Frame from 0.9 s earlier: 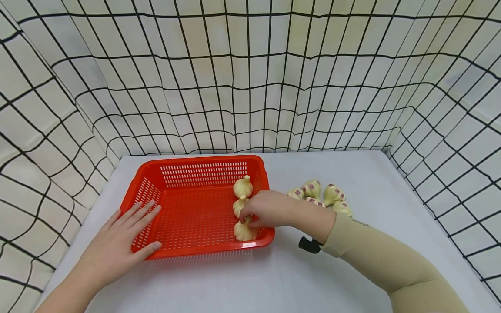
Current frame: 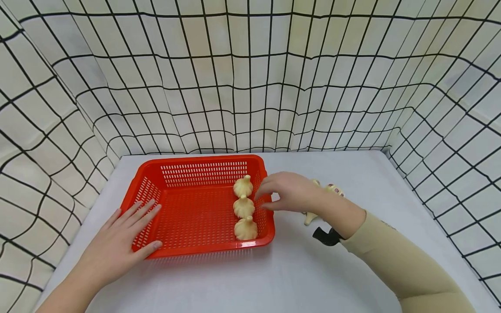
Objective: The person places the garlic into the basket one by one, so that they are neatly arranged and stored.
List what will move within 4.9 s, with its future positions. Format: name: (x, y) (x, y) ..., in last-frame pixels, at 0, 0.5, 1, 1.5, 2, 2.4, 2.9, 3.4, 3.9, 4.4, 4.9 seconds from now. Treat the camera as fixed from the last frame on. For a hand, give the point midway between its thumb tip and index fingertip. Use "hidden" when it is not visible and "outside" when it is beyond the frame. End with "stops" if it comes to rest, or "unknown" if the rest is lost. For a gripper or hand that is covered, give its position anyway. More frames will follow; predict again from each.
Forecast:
right hand: (251, 205) (284, 207) (318, 211) (326, 211) (326, 212) (330, 213) (332, 213) (335, 213) (334, 214) (333, 217) (333, 210)

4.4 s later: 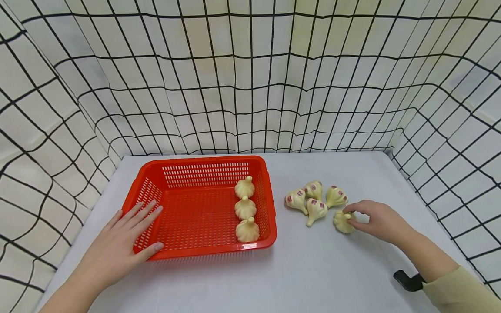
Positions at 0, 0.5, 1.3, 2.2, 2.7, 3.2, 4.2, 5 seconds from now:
garlic bulb: (344, 222) (343, 217) (319, 192) (273, 177) (247, 173) (230, 174) (218, 187) (223, 189)
right hand: (336, 218) (335, 211) (313, 187) (263, 169) (237, 164) (217, 166) (207, 178) (212, 180)

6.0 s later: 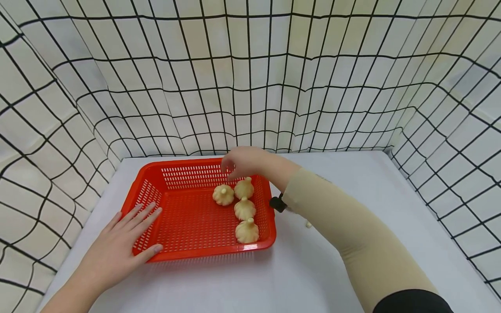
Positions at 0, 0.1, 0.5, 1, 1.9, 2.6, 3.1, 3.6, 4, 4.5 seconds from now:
garlic bulb: (308, 224) (308, 224) (308, 224) (308, 224) (308, 224) (310, 211) (307, 212) (309, 214) (313, 222) (320, 224)
right hand: (217, 176) (220, 175) (239, 171) (273, 184) (302, 208) (302, 213) (302, 212) (305, 213) (307, 221) (311, 219)

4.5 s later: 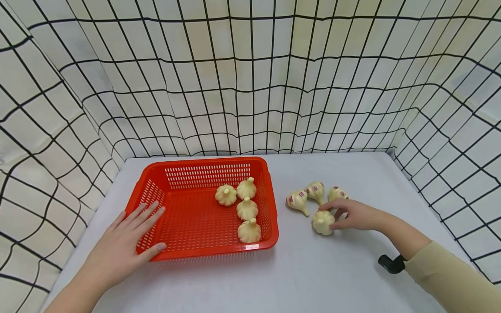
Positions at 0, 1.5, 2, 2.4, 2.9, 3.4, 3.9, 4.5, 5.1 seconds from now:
garlic bulb: (323, 223) (324, 221) (323, 220) (324, 220) (322, 212) (309, 194) (277, 184) (244, 191) (227, 206)
right hand: (313, 219) (316, 210) (307, 211) (310, 211) (311, 204) (301, 187) (266, 177) (231, 184) (213, 198)

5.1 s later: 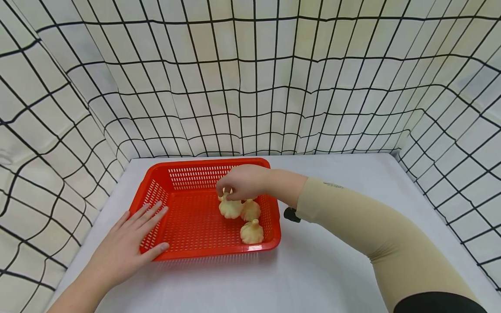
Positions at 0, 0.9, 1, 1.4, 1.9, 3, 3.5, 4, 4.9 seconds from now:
right hand: (216, 199) (217, 202) (218, 201) (220, 201) (221, 197) (262, 187) (297, 192) (318, 193) (325, 198)

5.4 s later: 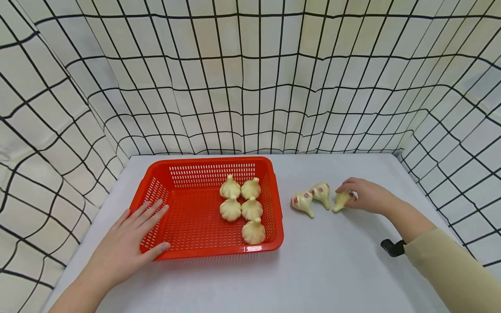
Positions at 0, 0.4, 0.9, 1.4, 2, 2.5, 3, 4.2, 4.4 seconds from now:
right hand: (330, 199) (332, 199) (333, 198) (338, 196) (342, 197) (344, 192) (341, 189) (343, 185) (342, 183)

